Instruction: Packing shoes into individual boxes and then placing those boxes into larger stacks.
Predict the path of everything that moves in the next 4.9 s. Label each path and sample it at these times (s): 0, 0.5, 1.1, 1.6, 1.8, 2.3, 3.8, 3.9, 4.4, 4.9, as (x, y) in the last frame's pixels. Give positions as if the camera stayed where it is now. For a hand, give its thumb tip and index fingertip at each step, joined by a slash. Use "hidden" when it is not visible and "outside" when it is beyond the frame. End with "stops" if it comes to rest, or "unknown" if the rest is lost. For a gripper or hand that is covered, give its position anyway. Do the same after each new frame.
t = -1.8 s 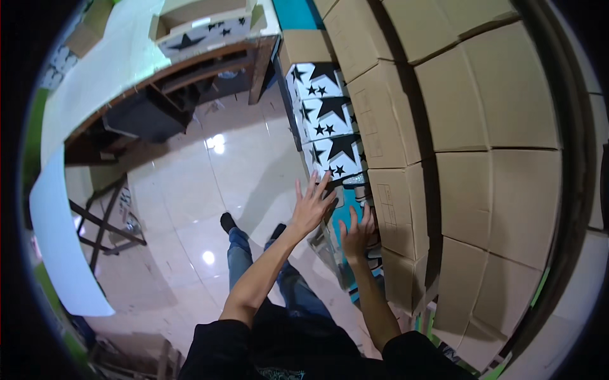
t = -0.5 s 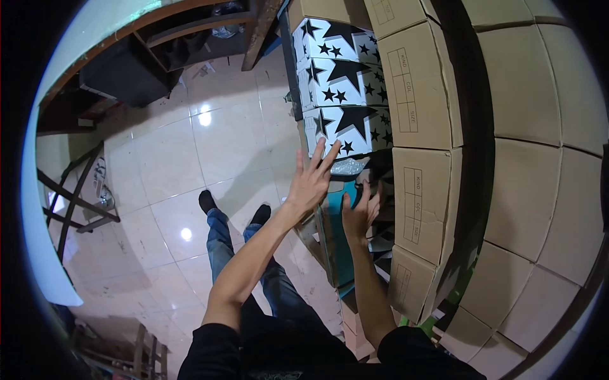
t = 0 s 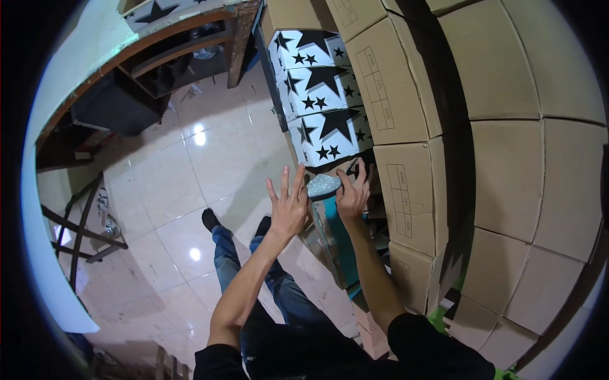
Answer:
silver glitter heeled shoe: (328, 182) (339, 174) (285, 204) (275, 208) (266, 211) (193, 232) outside outside outside outside
silver glitter heeled shoe: hidden hidden (346, 185) (336, 187) (340, 188) (265, 209) outside outside outside outside
left hand: (304, 200)/(306, 185) (327, 190)/(333, 171) (260, 239)/(266, 219) (251, 238)/(260, 219) (240, 239)/(248, 220) (178, 267)/(172, 248) outside (158, 1)/outside (164, 11)/outside outside
right hand: (343, 187)/(342, 169) (346, 187)/(345, 171) (335, 200)/(350, 184) (329, 194)/(347, 181) (309, 223)/(324, 207) (244, 280)/(257, 261) outside outside outside outside

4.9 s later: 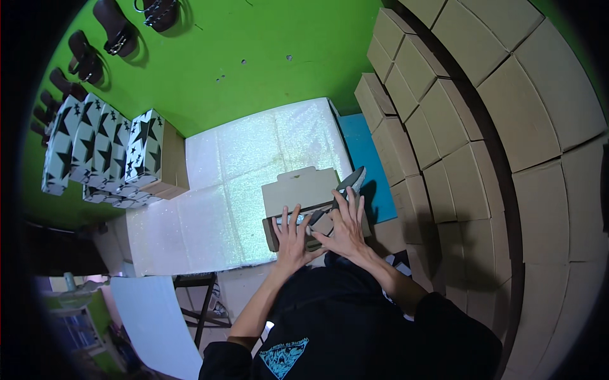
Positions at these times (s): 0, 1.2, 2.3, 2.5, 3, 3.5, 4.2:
silver glitter heeled shoe: (338, 197) (315, 229) (316, 232) (316, 232) (316, 232) (316, 232) hidden
white shoebox with black stars: (304, 217) (304, 217) (307, 219) (307, 220) (308, 217) (314, 217) (312, 226)
left hand: (324, 248)/(310, 217) (285, 248)/(279, 224) (291, 246)/(275, 226) (289, 239)/(274, 223) (287, 220)/(269, 206) unknown
right hand: (318, 233)/(332, 215) (333, 230)/(335, 220) (334, 231)/(343, 208) (336, 221)/(342, 207) (333, 217)/(344, 194) (299, 164)/(307, 169) (318, 241)/(321, 234)

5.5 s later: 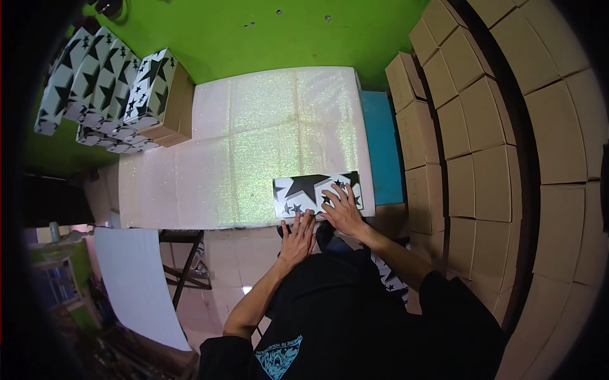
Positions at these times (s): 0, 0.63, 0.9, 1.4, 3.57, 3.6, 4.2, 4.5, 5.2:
white shoebox with black stars: (317, 196) (316, 195) (316, 195) (316, 195) (317, 195) (316, 196) (303, 205) (304, 240) (323, 325)
left hand: (313, 235)/(313, 217) (310, 235)/(314, 217) (310, 236)/(315, 217) (309, 236)/(313, 216) (300, 232)/(299, 188) (298, 233)/(298, 191) (284, 228)/(289, 201) (282, 258)/(290, 237) (305, 334)/(312, 326)
right hand: (323, 215)/(326, 207) (321, 216)/(323, 207) (321, 218)/(322, 207) (323, 217)/(324, 207) (335, 223)/(335, 186) (335, 224)/(335, 188) (311, 227)/(316, 208) (312, 259)/(318, 245) (327, 337)/(333, 330)

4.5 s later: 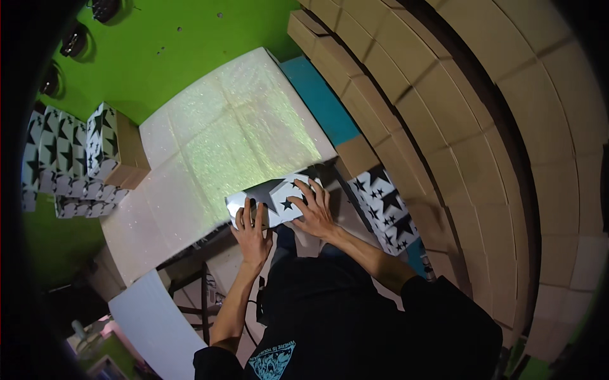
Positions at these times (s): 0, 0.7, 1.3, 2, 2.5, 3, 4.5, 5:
white shoebox with black stars: (274, 201) (350, 293) (384, 290) (400, 271) (406, 270) (409, 269) stops
left hand: (267, 233)/(261, 205) (332, 305)/(332, 290) (370, 300)/(372, 288) (388, 282)/(385, 271) (395, 282)/(392, 273) (389, 285)/(395, 273) (345, 314)/(346, 298) (284, 296)/(269, 283)
right hand: (295, 220)/(291, 201) (355, 297)/(355, 286) (391, 293)/(392, 283) (403, 271)/(402, 262) (393, 284)/(395, 272) (391, 280)/(402, 267) (391, 277)/(396, 264) (320, 271)/(325, 252)

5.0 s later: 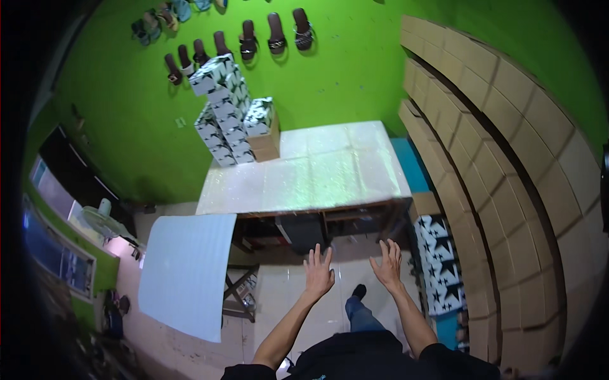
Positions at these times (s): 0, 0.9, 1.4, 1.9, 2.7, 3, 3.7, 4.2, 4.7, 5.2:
white shoebox with black stars: (259, 117) (259, 117) (265, 113) (271, 110) (316, 148) (350, 172) (364, 176) (358, 182) (359, 178) (358, 183)
left hand: (330, 272)/(329, 248) (255, 157)/(250, 142) (258, 142)/(255, 121) (271, 121)/(271, 101) (310, 162)/(313, 140) (340, 187)/(340, 162) (351, 166)/(354, 154) (343, 191)/(337, 177) (331, 187)/(324, 181) (336, 199)/(328, 200)
right hand: (371, 260)/(381, 243) (262, 142)/(262, 126) (270, 123)/(279, 103) (281, 121)/(276, 99) (325, 159)/(330, 129) (355, 184)/(353, 159) (371, 181)/(379, 163) (370, 183)/(368, 171) (388, 178)/(392, 166) (382, 192)/(390, 185)

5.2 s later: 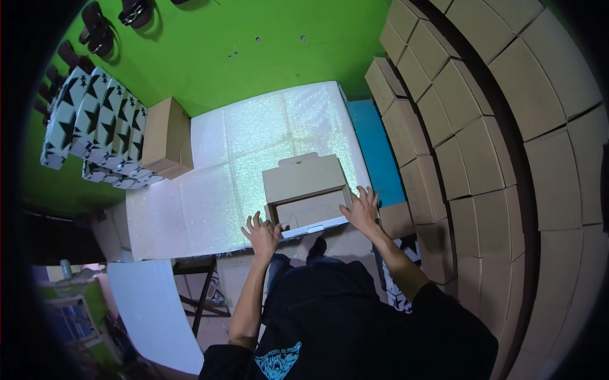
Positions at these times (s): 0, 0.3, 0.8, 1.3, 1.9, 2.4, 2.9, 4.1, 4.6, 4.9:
silver glitter heeled shoe: hidden hidden hidden hidden hidden hidden (429, 325) (426, 318) (417, 323) (416, 322)
left hand: (279, 227)/(269, 226) (290, 238)/(268, 222) (292, 239)/(265, 218) (299, 275)/(276, 247) (320, 343)/(307, 320) (365, 361)/(367, 346) (412, 338)/(415, 330) (414, 332)/(416, 321) (407, 335)/(402, 325) (406, 335)/(401, 323)
right hand: (342, 208)/(353, 195) (340, 226)/(355, 191) (339, 228)/(354, 190) (344, 267)/(359, 235) (347, 345)/(363, 328) (387, 355)/(400, 344) (419, 339)/(428, 331) (429, 320)/(430, 315) (419, 326)/(426, 318) (421, 324)/(425, 317)

